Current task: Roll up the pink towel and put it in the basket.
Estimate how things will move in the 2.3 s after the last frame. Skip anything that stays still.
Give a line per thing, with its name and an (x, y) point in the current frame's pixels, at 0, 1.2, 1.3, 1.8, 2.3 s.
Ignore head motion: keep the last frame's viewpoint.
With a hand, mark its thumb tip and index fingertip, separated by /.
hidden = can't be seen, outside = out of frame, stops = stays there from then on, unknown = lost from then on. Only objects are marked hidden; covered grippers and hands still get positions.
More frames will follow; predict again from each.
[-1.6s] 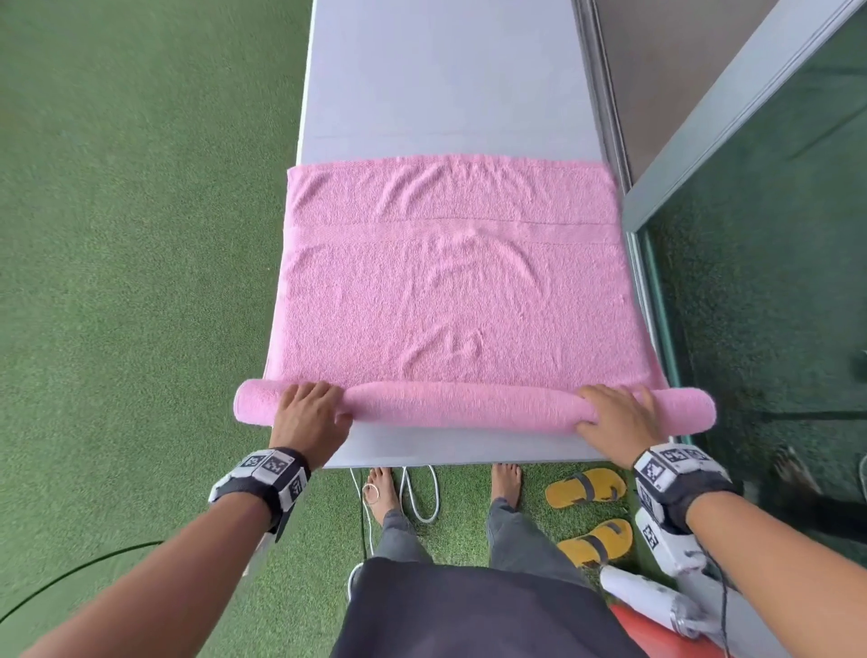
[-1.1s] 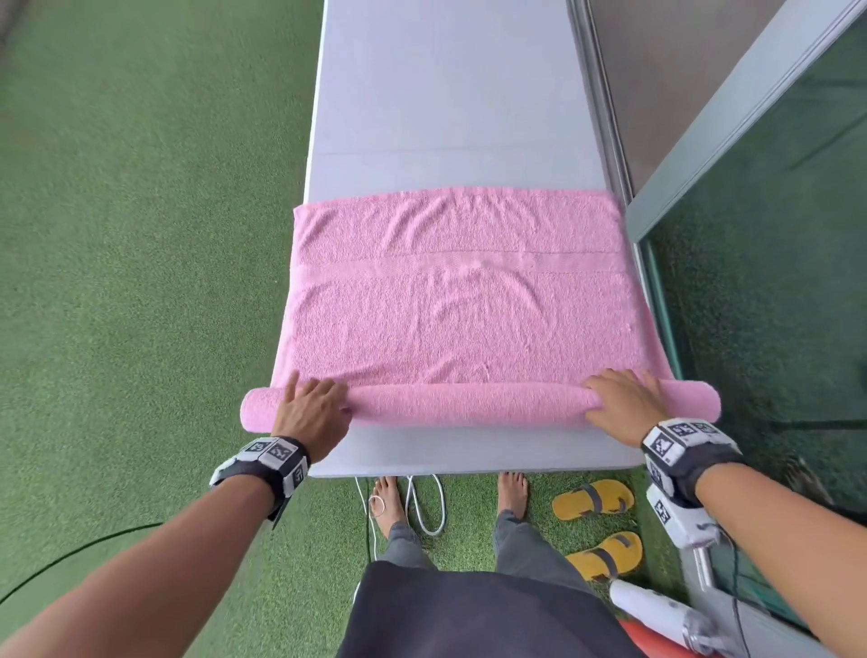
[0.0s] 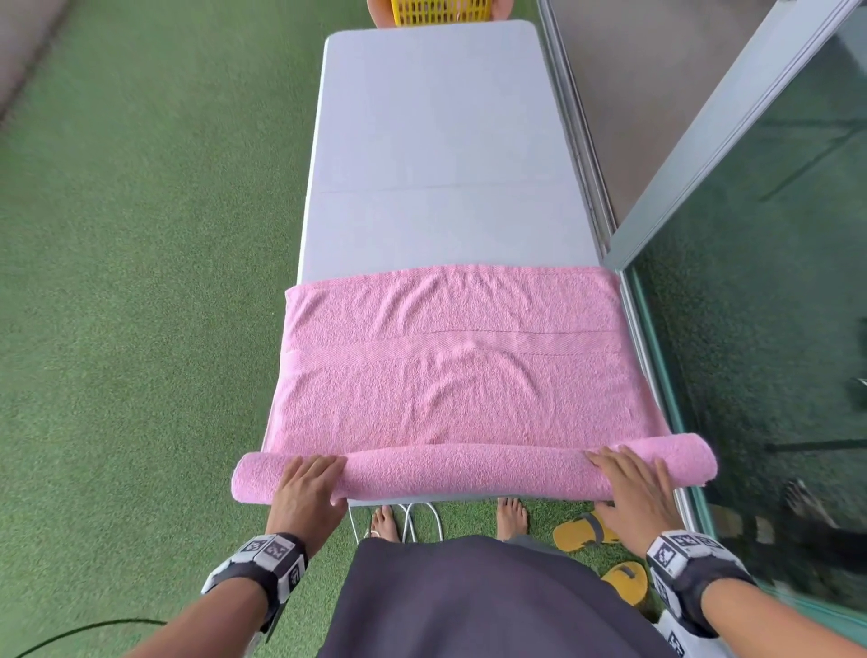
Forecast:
pink towel: (461, 393) (467, 371) (467, 377) (459, 386) (467, 390)
left hand: (343, 515)/(346, 469) (349, 442)/(343, 407) (361, 482)/(349, 432) (372, 481)/(365, 428) (371, 455)/(358, 408)
right hand: (595, 499)/(587, 445) (577, 436)/(578, 392) (572, 471)/(575, 412) (566, 454)/(566, 402) (562, 454)/(565, 401)

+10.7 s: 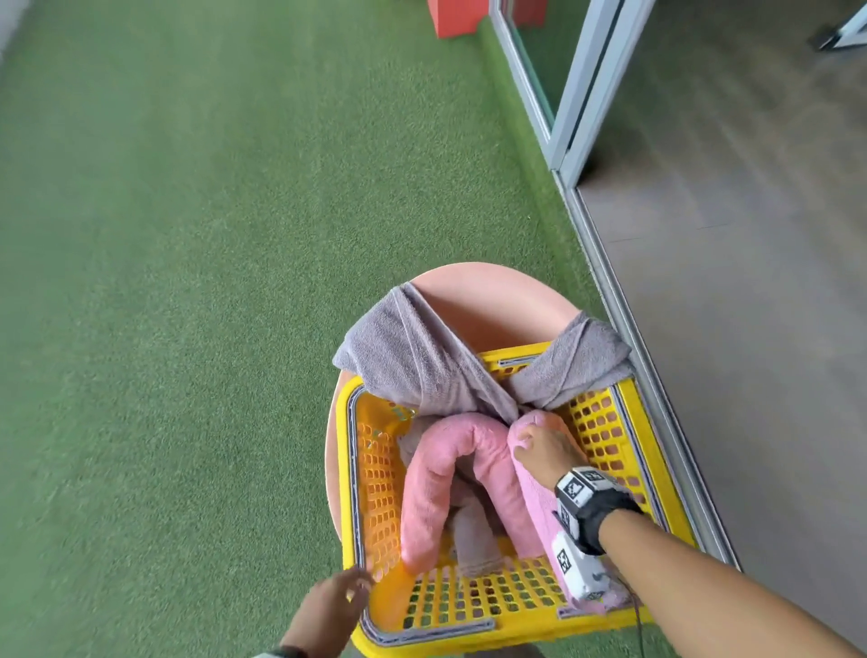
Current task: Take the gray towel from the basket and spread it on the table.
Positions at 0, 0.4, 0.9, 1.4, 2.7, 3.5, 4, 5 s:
pink towel: (549, 495) outside stops
large gray towel: (413, 358) (413, 358) (420, 359) (429, 366) outside outside outside outside
left hand: (367, 588)/(382, 593) (474, 351)/(484, 337) (449, 344)/(466, 329) (458, 340)/(466, 344) unknown
right hand: (522, 449)/(526, 460) (491, 397)/(501, 381) (485, 399)/(493, 378) (502, 386)/(496, 383) unknown

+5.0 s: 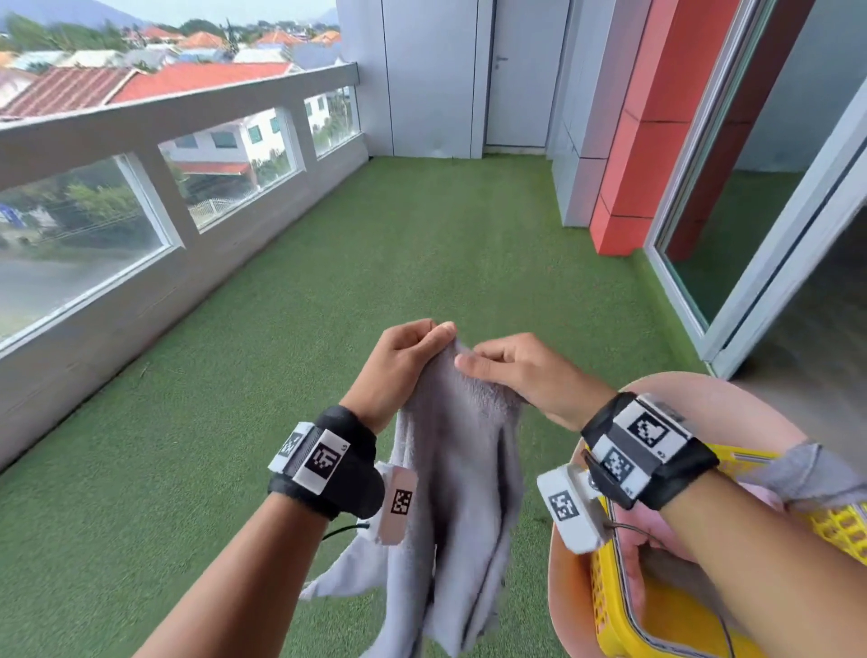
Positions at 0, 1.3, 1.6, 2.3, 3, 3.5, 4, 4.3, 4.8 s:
large gray towel: (454, 502) (465, 492) (469, 475) (486, 460) (475, 471) (484, 449) (469, 455) (491, 464) (478, 468)
left hand: (457, 324)/(445, 362) (455, 310)/(443, 345) (473, 325)/(459, 363) (474, 312)/(474, 337) (488, 304)/(474, 334) (489, 301)/(466, 343) (509, 312)/(479, 344) (513, 311)/(495, 335) (516, 327)/(510, 327)
right hand: (454, 360)/(456, 379) (461, 365)/(457, 375) (496, 303)/(481, 316) (489, 325)/(486, 344) (485, 346)/(476, 358) (546, 274)/(531, 290) (512, 326)/(501, 340) (510, 327)/(496, 336) (509, 305)/(501, 303)

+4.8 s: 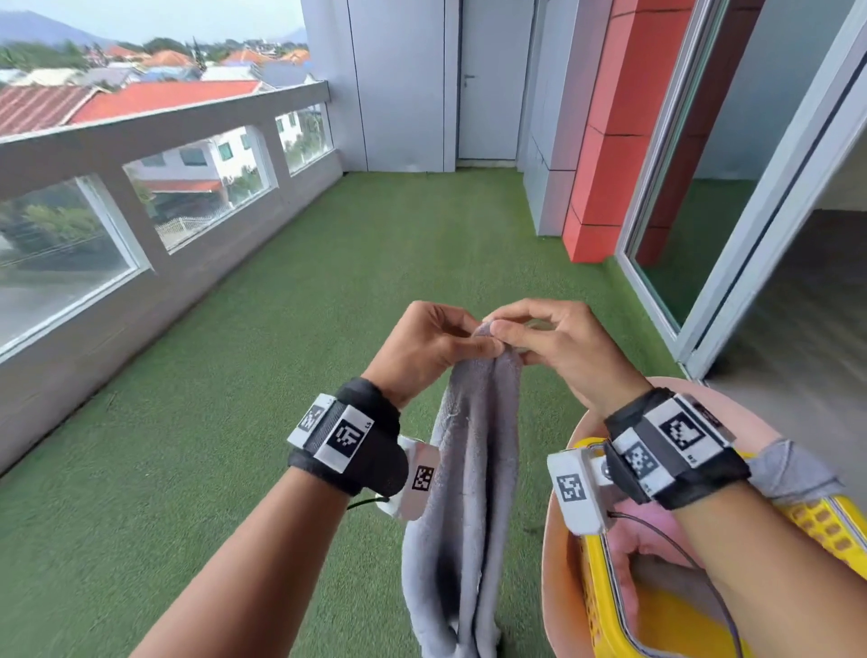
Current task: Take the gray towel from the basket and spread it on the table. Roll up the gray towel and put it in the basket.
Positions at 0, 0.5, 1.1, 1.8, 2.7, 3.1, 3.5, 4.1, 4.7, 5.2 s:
large gray towel: (467, 495) (511, 502) (733, 637) outside outside hidden hidden hidden hidden hidden
left hand: (499, 348)/(492, 348) (519, 359)/(510, 386) outside/(833, 605) outside outside unknown
right hand: (491, 326)/(483, 325) (529, 362)/(549, 387) outside outside unknown

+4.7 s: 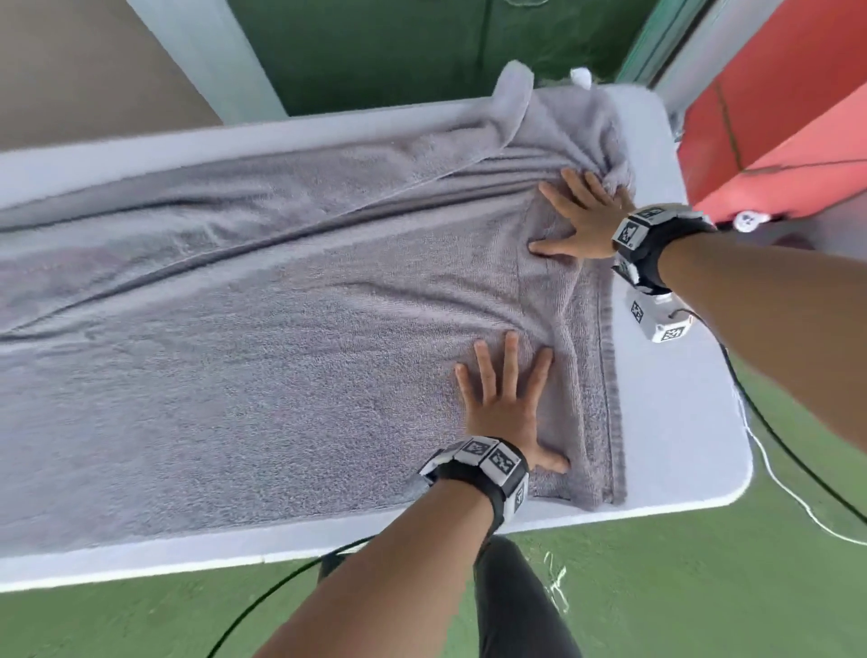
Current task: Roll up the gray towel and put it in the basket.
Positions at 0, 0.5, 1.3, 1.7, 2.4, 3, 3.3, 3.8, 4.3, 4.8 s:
large gray towel: (318, 339) (291, 342) (255, 370) (265, 406) (20, 424) outside outside outside stops
left hand: (567, 469)/(543, 349) (439, 453)/(435, 420) (254, 517)/(263, 518) (269, 574)/(283, 545) outside outside outside unknown
right hand: (529, 250)/(538, 187) (590, 380)/(574, 362) (593, 503)/(588, 494) (583, 569)/(569, 564) (64, 569)/(61, 551) (31, 585)/(28, 580) outside/(35, 636) unknown

